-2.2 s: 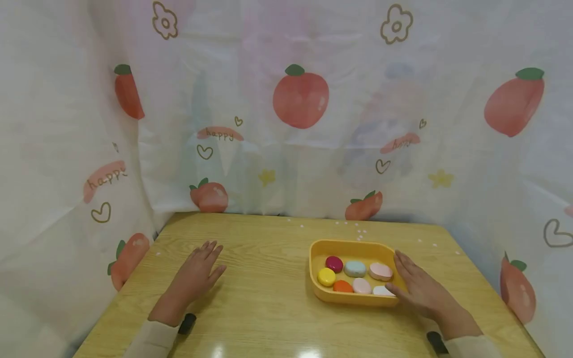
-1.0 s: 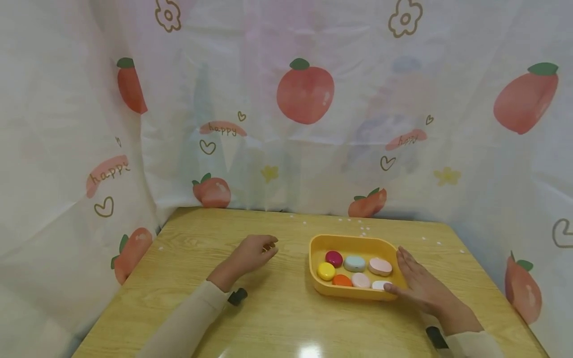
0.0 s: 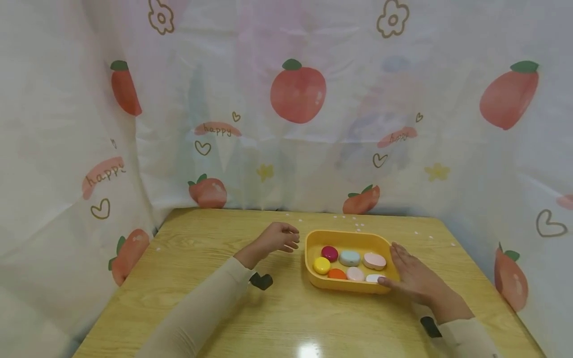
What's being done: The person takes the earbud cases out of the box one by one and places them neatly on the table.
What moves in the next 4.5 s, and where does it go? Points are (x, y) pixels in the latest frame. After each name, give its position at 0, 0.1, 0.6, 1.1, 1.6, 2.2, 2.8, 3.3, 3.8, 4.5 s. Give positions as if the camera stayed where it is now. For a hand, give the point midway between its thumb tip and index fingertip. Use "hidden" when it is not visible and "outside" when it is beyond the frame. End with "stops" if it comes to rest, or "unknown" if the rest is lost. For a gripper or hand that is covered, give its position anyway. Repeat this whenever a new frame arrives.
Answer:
round magenta earbud case: (329, 254) (329, 254) (329, 254) (329, 254) (329, 254) (333, 257) (337, 260) (341, 256) (344, 250) (331, 250)
left hand: (309, 235) (313, 236) (323, 236) (341, 238) (343, 244) (345, 254) (347, 258) (351, 253) (354, 248) (342, 245)

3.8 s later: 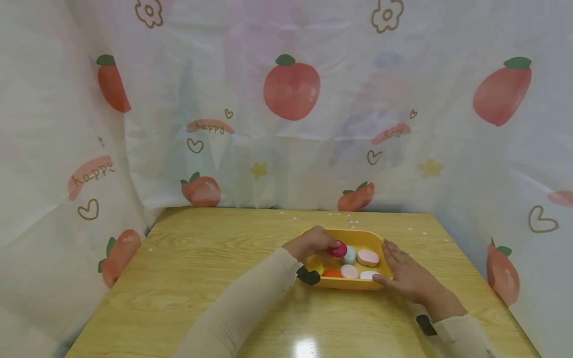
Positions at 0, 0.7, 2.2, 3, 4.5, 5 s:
round magenta earbud case: (338, 249) (326, 249) (280, 249) stops
left hand: (349, 246) (337, 243) (292, 243) (288, 244) (286, 243) (286, 233)

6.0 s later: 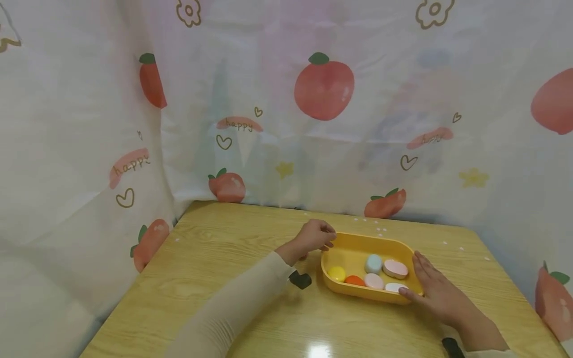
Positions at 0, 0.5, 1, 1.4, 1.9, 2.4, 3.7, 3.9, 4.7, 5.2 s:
light blue earbud case: (373, 264) (373, 264) (373, 264) (373, 264) (377, 265) (379, 265) (377, 259) (375, 257) (358, 244) (345, 237)
left hand: (347, 235) (362, 242) (371, 249) (376, 259) (386, 264) (387, 266) (388, 260) (387, 257) (372, 244) (357, 235)

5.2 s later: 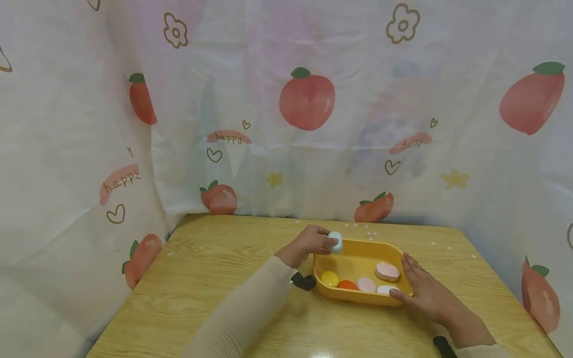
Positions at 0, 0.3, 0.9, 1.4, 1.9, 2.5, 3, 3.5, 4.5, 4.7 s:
light blue earbud case: (335, 242) (327, 240) (312, 237) (303, 237) (295, 236) (283, 238) (275, 244) (274, 247) (280, 257) (280, 256)
left hand: (346, 239) (339, 237) (324, 235) (315, 234) (307, 235) (295, 234) (287, 240) (285, 240) (288, 249) (289, 249)

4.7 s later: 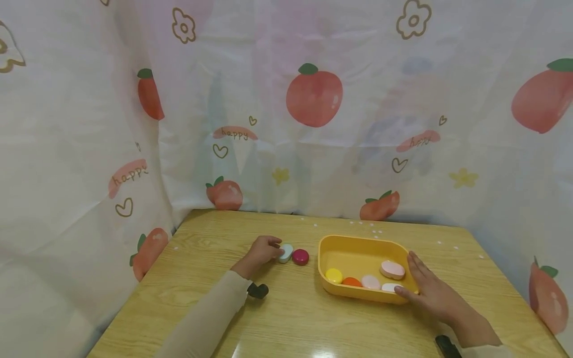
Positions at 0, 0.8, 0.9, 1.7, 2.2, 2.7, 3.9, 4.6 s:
left hand: (294, 246) (295, 248) (295, 248) (298, 233) (326, 230) (354, 237) (391, 256) (399, 263)

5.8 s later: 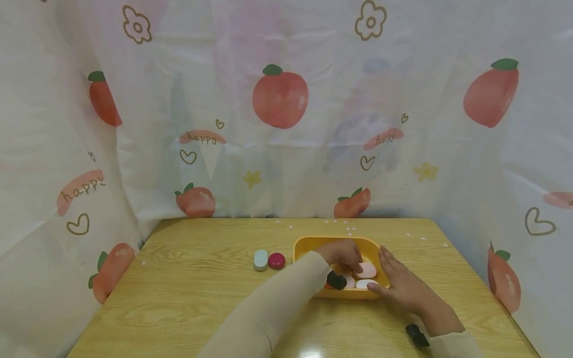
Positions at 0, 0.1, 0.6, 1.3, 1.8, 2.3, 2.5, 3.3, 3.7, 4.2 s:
oval pink earbud case with gold trim: (365, 271) (365, 270) (362, 258) (342, 251) (321, 247) (304, 247) (297, 248) (265, 248) (254, 250) (245, 254)
left hand: (369, 269) (369, 266) (371, 261) (350, 250) (332, 245) (314, 245) (307, 246) (276, 245) (265, 248) (256, 252)

